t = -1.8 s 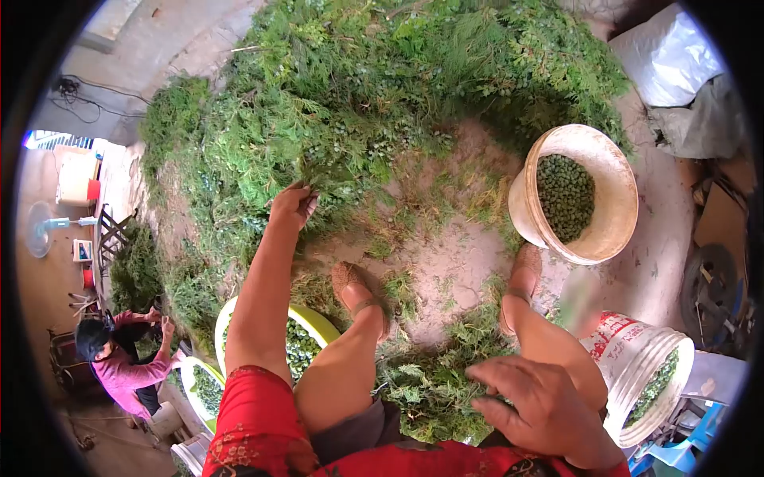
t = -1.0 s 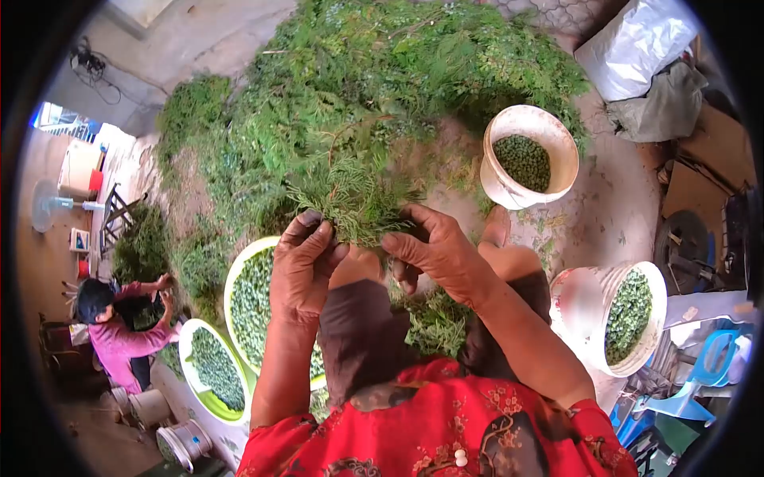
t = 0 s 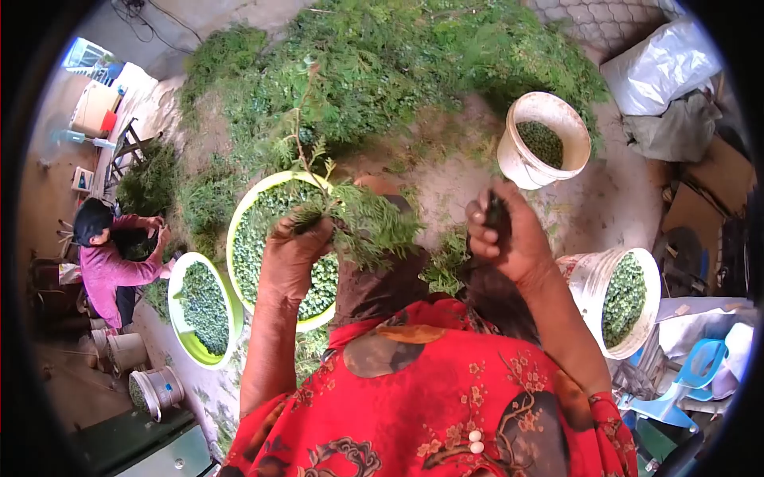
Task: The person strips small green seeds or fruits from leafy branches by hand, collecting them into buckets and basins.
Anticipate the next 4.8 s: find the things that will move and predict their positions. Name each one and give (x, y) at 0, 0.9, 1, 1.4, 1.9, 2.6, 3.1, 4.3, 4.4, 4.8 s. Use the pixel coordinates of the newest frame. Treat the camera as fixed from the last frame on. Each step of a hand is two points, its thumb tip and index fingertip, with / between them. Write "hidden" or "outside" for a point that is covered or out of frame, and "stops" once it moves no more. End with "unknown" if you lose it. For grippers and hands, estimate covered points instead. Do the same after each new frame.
leafy cypress branch: (349, 212) (367, 236) (362, 252) (335, 245) (343, 273) (433, 257) (453, 260) (448, 254) (446, 246) (462, 254)
left hand: (324, 221)/(324, 212) (349, 281)/(355, 257) (343, 276)/(347, 253) (320, 243)/(338, 222) (322, 284)/(329, 267) (414, 265)/(422, 223) (436, 268)/(436, 264) (434, 274)/(433, 277) (436, 264)/(437, 269) (451, 271)/(452, 275)
right hand: (498, 182)/(492, 196) (465, 199)/(441, 195) (472, 191)/(441, 185) (483, 142)/(454, 149) (489, 182)/(454, 198) (466, 231)/(458, 245) (472, 252)/(471, 247) (551, 205)/(544, 214) (529, 218)/(516, 228) (492, 240)/(482, 234)

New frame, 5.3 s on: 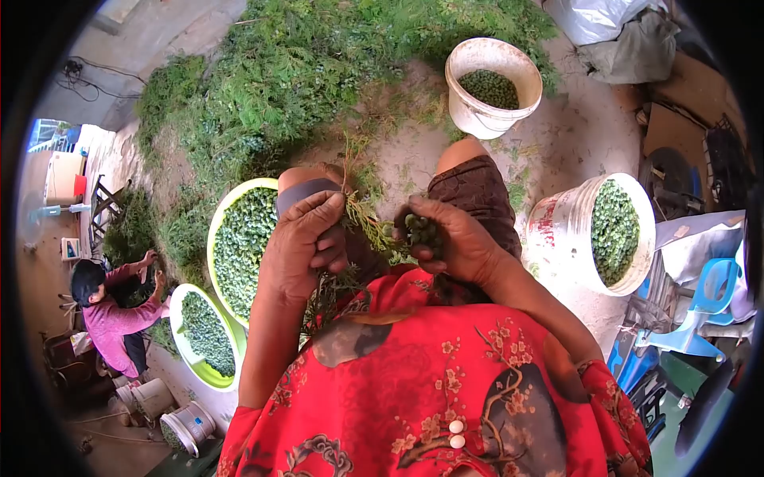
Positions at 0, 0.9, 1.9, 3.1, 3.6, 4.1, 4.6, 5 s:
leafy cypress branch: (355, 217) (338, 215) (345, 176) (275, 242) (278, 266) (219, 293) hidden hidden
left hand: (336, 195)/(337, 207) (317, 193)/(321, 198) (313, 160)/(310, 171) (242, 207)/(240, 211) (247, 243)/(257, 237) (211, 280)/(216, 267) (258, 412)/(255, 413) (287, 125)/(286, 125)
right hand: (419, 201)/(403, 217) (483, 161)/(489, 172) (367, 194)/(364, 165) (493, 77)/(496, 55) (305, 275)/(316, 267) (318, 232)/(314, 224) (432, 104)/(427, 102) (455, 94)/(450, 91)

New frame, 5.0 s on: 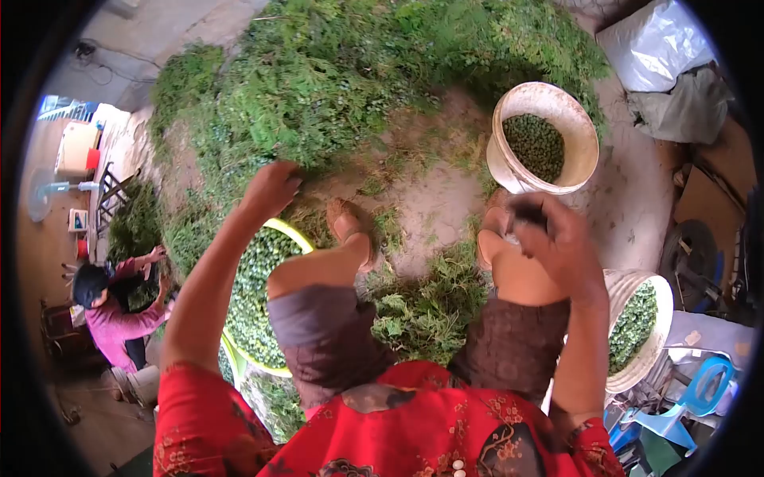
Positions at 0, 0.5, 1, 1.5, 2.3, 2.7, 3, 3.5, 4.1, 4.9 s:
left hand: (296, 184)/(295, 181) (377, 159)/(377, 154) (369, 148)/(369, 146) (356, 150)/(351, 149) (374, 145)/(372, 145) (369, 134)/(363, 134) (386, 149)/(385, 150) (353, 142)/(346, 139) (365, 148)/(372, 148) (351, 147)/(342, 146)
right hand: (517, 226)/(511, 210) (477, 212)/(477, 212) (471, 211)/(474, 206) (472, 215)/(473, 208) (475, 211)/(475, 206) stops

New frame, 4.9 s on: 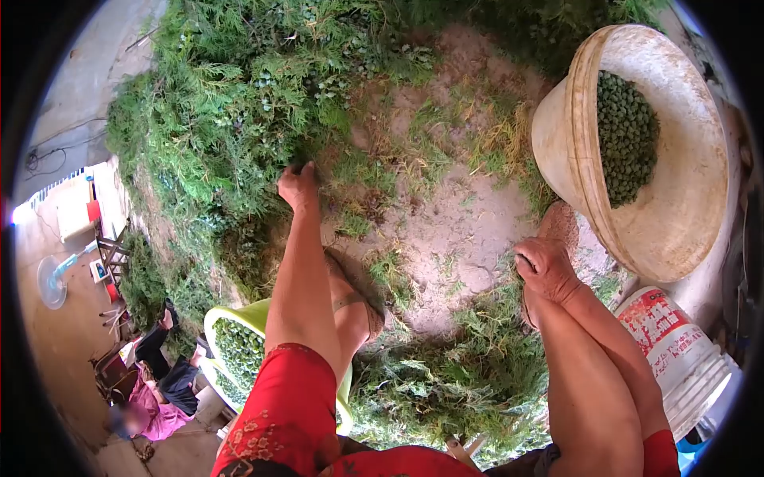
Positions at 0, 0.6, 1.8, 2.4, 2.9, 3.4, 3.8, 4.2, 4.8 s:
handful of green seeds: hidden hidden hidden hidden (380, 182) (697, 210) hidden hidden hidden
left hand: (308, 165)/(298, 166) (310, 162)/(304, 160) (328, 173)/(324, 169) (378, 165)/(372, 161) (359, 171)/(374, 161) (471, 127)/(480, 116) (311, 162)/(304, 158) (322, 141)/(321, 138) (354, 186)/(354, 177)

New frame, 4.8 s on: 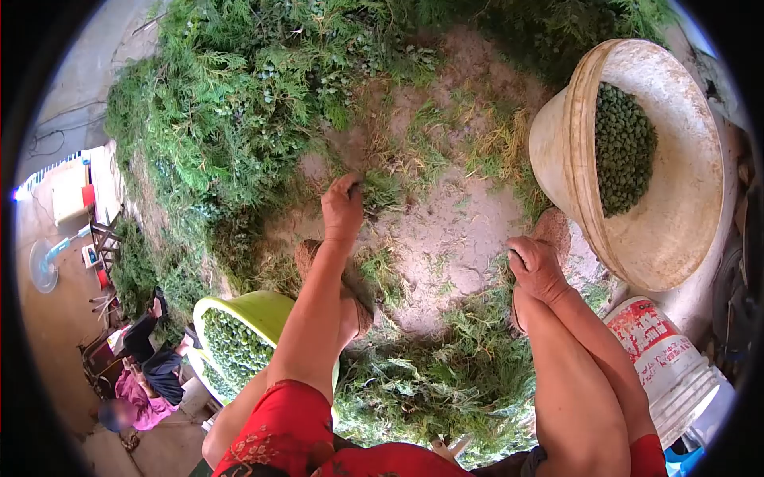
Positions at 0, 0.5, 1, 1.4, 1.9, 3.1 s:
cypress sprig with seeds: hidden (337, 106) (337, 106) (360, 114) (376, 142) (376, 142)
left hand: (351, 182)/(351, 173) (332, 122)/(322, 117) (321, 125)/(324, 126) (366, 147)/(356, 141) (350, 142)/(348, 139) (360, 136)/(349, 143)

